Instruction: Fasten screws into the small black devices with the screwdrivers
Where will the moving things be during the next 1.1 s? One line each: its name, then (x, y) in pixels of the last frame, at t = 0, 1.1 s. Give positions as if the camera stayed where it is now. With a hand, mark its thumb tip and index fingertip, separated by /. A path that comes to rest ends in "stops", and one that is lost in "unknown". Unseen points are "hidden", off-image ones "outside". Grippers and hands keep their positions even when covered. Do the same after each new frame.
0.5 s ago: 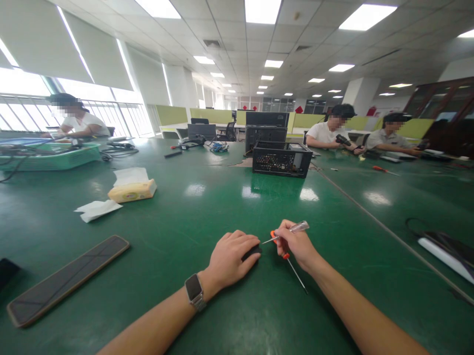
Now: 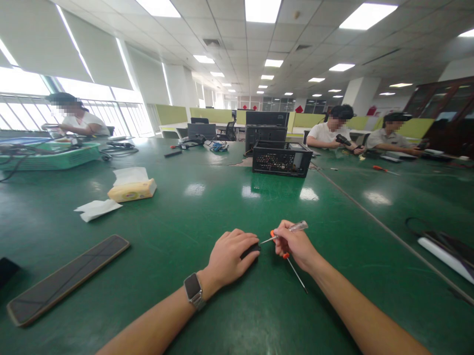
left hand: (258, 253)/(260, 244) (253, 251)/(254, 234)

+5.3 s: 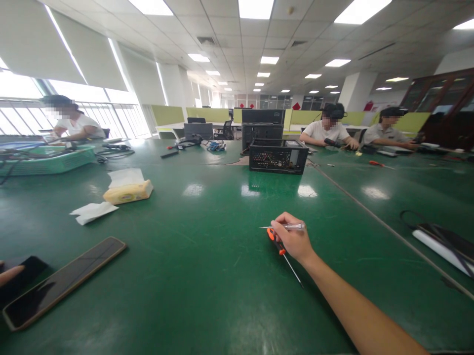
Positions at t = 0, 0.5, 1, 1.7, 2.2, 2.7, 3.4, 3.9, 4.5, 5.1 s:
slim clear-handled silver screwdriver: (287, 227) (287, 227) (272, 224) (266, 238) (266, 245) stops
orange and black screwdriver: (282, 251) (282, 251) (282, 251) (283, 260) (283, 266) (283, 263) (284, 259) (285, 259) (286, 236) (272, 209)
small black box device: hidden hidden (132, 238) (243, 237) (244, 237) (243, 235) (242, 233) (242, 233) (246, 235) (245, 239)
right hand: (273, 222)/(276, 231) (272, 222)/(274, 231) (271, 226)/(265, 216) (273, 243)/(262, 234) (269, 243)/(261, 243) (269, 240)/(260, 239) (269, 240)/(260, 237) (272, 238)/(264, 238) (284, 218)/(284, 217) (276, 187)/(276, 186)

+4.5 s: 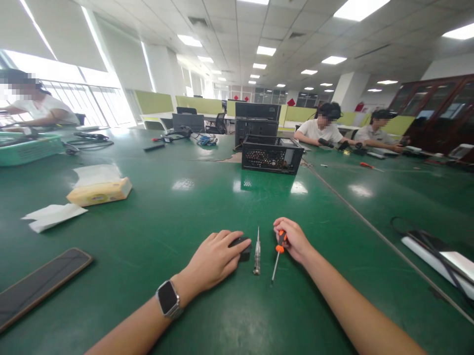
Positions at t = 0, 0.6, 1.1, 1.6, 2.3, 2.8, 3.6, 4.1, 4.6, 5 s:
orange and black screwdriver: (279, 248) (267, 219) (258, 226) (252, 227) (248, 227) (251, 227) (251, 227) (249, 229) (247, 224) (248, 224)
left hand: (236, 256)/(252, 243) (240, 260)/(252, 249) (240, 260)/(245, 244) (239, 262)/(242, 253) (240, 262)/(248, 247) stops
right hand: (278, 226)/(277, 225) (271, 194)/(270, 193) (265, 201)/(263, 202) (262, 204)/(260, 205) (250, 204)/(254, 206) (256, 207)/(256, 208) (256, 206)/(256, 208) (252, 207)/(256, 209) (251, 212)/(249, 198) (250, 206)/(246, 195)

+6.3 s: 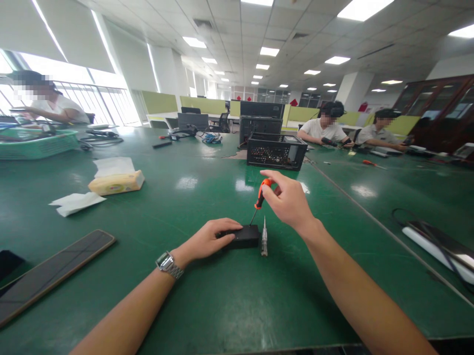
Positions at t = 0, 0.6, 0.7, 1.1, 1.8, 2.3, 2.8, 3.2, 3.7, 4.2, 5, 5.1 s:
orange and black screwdriver: (258, 204) (257, 201) (257, 201) (255, 201) (255, 204) (248, 208) (246, 209) (244, 209) stops
left hand: (235, 236)/(245, 229) (232, 239)/(239, 236) (231, 239)/(238, 237) (232, 238)/(247, 234) (233, 239)/(241, 237) (233, 240)/(240, 237) (233, 239)/(239, 238) (233, 239)/(238, 239) (234, 239)/(238, 238) (238, 236)/(241, 234) stops
right hand: (265, 187)/(259, 176) (261, 187)/(259, 176) (261, 187)/(257, 176) (259, 188)/(256, 175) (261, 188)/(255, 174) (252, 195)/(247, 182) (251, 197)/(246, 183) (250, 198)/(244, 185) (245, 199)/(241, 188) stops

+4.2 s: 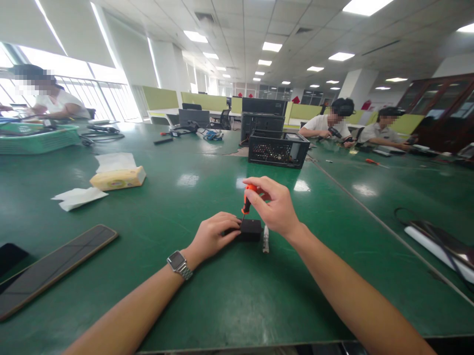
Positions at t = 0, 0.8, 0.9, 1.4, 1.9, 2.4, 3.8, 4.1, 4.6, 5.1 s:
right hand: (249, 193)/(243, 185) (249, 191)/(241, 181) (249, 192)/(241, 182) (251, 190)/(241, 181) (250, 192)/(245, 182) (257, 185)/(255, 181) (252, 190)/(250, 185) (254, 189)/(251, 183) (252, 190)/(250, 184) (250, 193)/(246, 185)

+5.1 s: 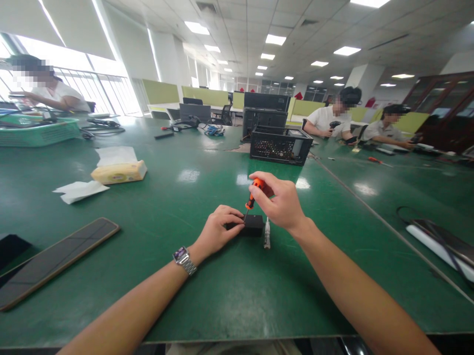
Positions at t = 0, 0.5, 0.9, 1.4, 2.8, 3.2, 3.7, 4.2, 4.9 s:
orange and black screwdriver: (250, 204) (249, 204) (247, 204) (249, 202) (250, 202) (250, 202) (251, 203) (251, 203) (285, 196)
left hand: (244, 225)/(245, 226) (243, 225)/(244, 226) (243, 225)/(244, 225) (242, 229)/(242, 216) (241, 229)/(242, 216) (241, 229)/(242, 215) (241, 228)/(242, 215) (241, 228)/(242, 215) (252, 233)/(260, 221)
right hand: (253, 189)/(248, 181) (254, 188)/(245, 176) (247, 189)/(240, 175) (251, 189)/(247, 174) (258, 182)/(251, 177) (257, 185)/(248, 177) (258, 185)/(250, 177) (253, 186)/(251, 181) (275, 198)/(272, 202)

